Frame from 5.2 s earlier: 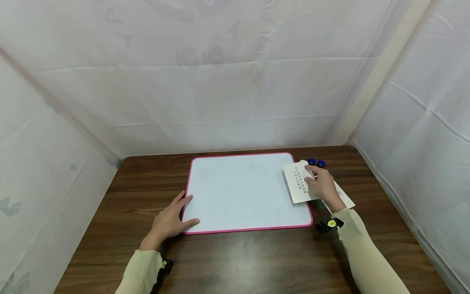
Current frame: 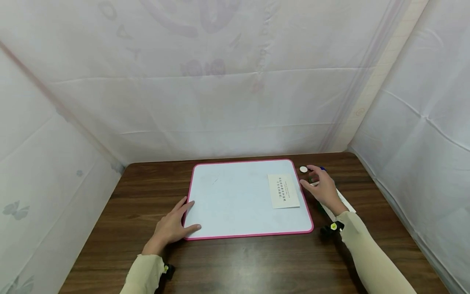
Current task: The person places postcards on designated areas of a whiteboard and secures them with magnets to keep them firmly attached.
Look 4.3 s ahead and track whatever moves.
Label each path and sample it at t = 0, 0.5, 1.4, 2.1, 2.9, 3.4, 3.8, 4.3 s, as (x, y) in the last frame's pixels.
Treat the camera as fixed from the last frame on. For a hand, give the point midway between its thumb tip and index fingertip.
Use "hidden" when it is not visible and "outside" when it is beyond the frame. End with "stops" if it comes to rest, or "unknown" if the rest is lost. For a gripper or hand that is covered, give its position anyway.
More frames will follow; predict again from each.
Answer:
right hand: (299, 174) (307, 169) (315, 169) stops

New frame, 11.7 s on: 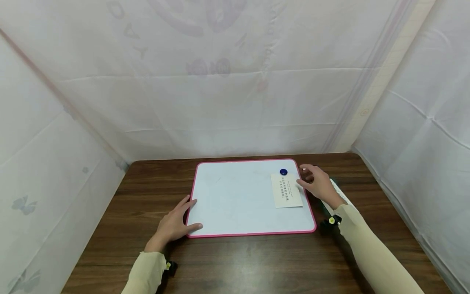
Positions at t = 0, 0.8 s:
right hand: (294, 174) (313, 180)

